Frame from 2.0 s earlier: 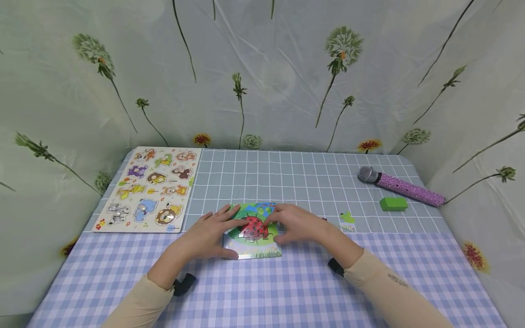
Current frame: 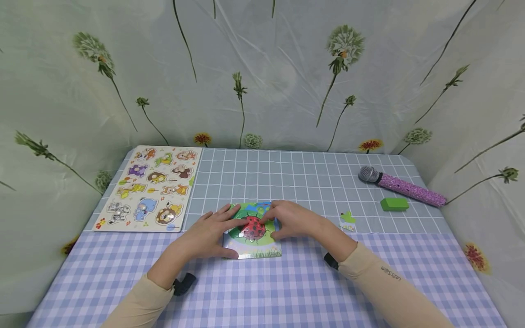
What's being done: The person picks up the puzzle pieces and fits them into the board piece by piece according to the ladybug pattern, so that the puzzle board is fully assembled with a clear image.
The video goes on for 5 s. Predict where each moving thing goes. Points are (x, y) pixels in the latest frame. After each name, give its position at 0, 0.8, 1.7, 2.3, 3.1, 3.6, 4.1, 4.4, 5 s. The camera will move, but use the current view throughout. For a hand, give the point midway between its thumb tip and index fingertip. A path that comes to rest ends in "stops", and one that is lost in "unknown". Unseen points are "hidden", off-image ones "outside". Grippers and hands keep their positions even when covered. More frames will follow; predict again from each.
right hand: (264, 232) (263, 232) (266, 231) (288, 223) (294, 227) stops

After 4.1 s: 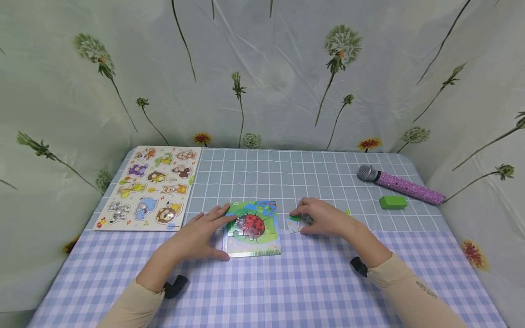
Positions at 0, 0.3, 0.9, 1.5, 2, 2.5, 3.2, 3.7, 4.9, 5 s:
white puzzle piece with dark green patch: (296, 222) (296, 222) (294, 225) (281, 225) (269, 231) (261, 232) (246, 236) (242, 239) (237, 243) (237, 243)
right hand: (293, 225) (293, 226) (291, 227) (281, 227) (269, 233) (260, 235) (244, 239) (242, 243) (237, 247) (237, 247)

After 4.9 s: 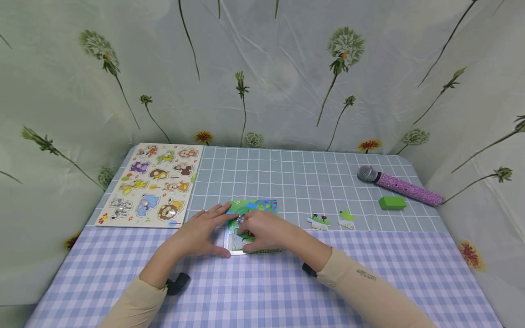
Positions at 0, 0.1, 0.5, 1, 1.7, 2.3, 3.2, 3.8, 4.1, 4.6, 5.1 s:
right hand: (238, 244) (238, 245) (236, 245) (236, 243) (242, 240) (271, 226) (308, 217) (312, 218) (312, 218) (312, 221) (312, 224)

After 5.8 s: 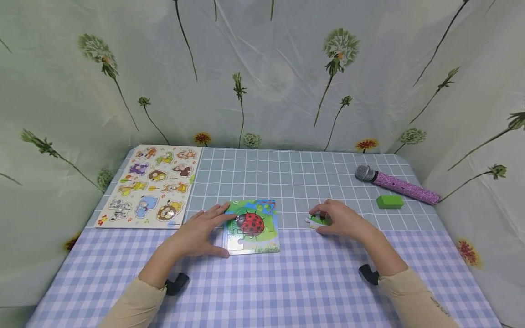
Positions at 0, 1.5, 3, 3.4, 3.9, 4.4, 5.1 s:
green and white puzzle piece with black legs: (317, 220) (294, 227) (264, 235) (259, 237) (255, 238) (251, 241) (250, 242)
right hand: (311, 224) (289, 230) (260, 238) (254, 239) (250, 240) (246, 244) (246, 246)

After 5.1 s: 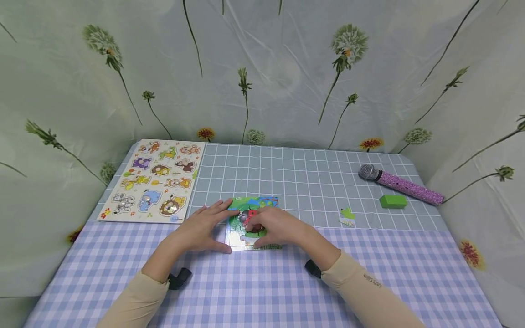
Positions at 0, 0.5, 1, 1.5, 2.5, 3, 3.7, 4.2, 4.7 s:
right hand: (248, 243) (248, 244) (247, 242) (247, 242) (278, 229) (310, 219) (339, 214) (344, 219) (343, 220)

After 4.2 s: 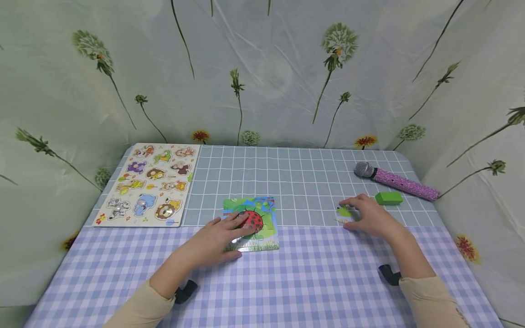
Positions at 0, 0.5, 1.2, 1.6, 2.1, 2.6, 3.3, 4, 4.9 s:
lime and white corner puzzle piece: (345, 215) (345, 215) (343, 218) (331, 219) (308, 225) (290, 231) (272, 237) (269, 238) (264, 239)
right hand: (340, 217) (340, 219) (337, 221) (327, 222) (305, 228) (286, 235) (272, 240) (269, 243) (264, 243)

